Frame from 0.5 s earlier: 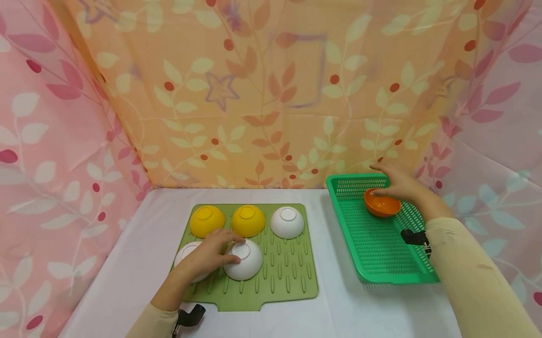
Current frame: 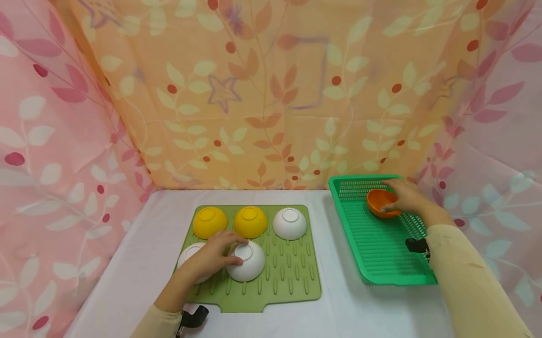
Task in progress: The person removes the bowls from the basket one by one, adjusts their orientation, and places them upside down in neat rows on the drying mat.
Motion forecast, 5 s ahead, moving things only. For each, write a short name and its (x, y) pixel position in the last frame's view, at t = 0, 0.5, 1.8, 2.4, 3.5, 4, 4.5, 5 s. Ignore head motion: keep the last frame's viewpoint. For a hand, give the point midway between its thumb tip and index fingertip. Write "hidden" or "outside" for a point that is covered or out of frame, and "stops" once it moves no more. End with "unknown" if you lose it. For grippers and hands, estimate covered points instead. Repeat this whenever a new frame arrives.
orange plastic bowl: (384, 204) (383, 202) (370, 189) (352, 213) (303, 257) (298, 257) (293, 260) (291, 259)
left hand: (243, 255) (244, 255) (244, 256) (244, 256) (244, 257) (262, 253) (275, 264) (274, 263)
right hand: (382, 197) (385, 202) (370, 188) (347, 214) (301, 258) (295, 259) (290, 263) (288, 262)

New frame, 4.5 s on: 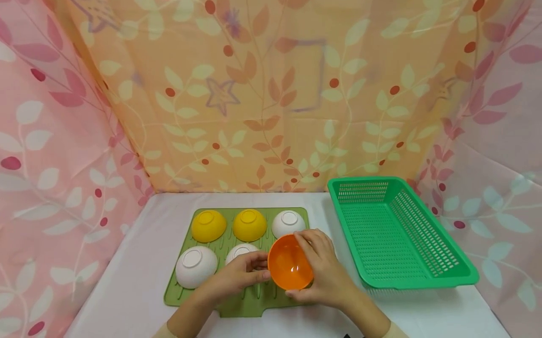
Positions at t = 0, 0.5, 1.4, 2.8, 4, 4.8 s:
orange plastic bowl: (290, 263) (288, 263) (287, 260) (284, 254) (290, 258) (291, 261)
right hand: (289, 266) (286, 266) (292, 260) (293, 255) (297, 260) (297, 264)

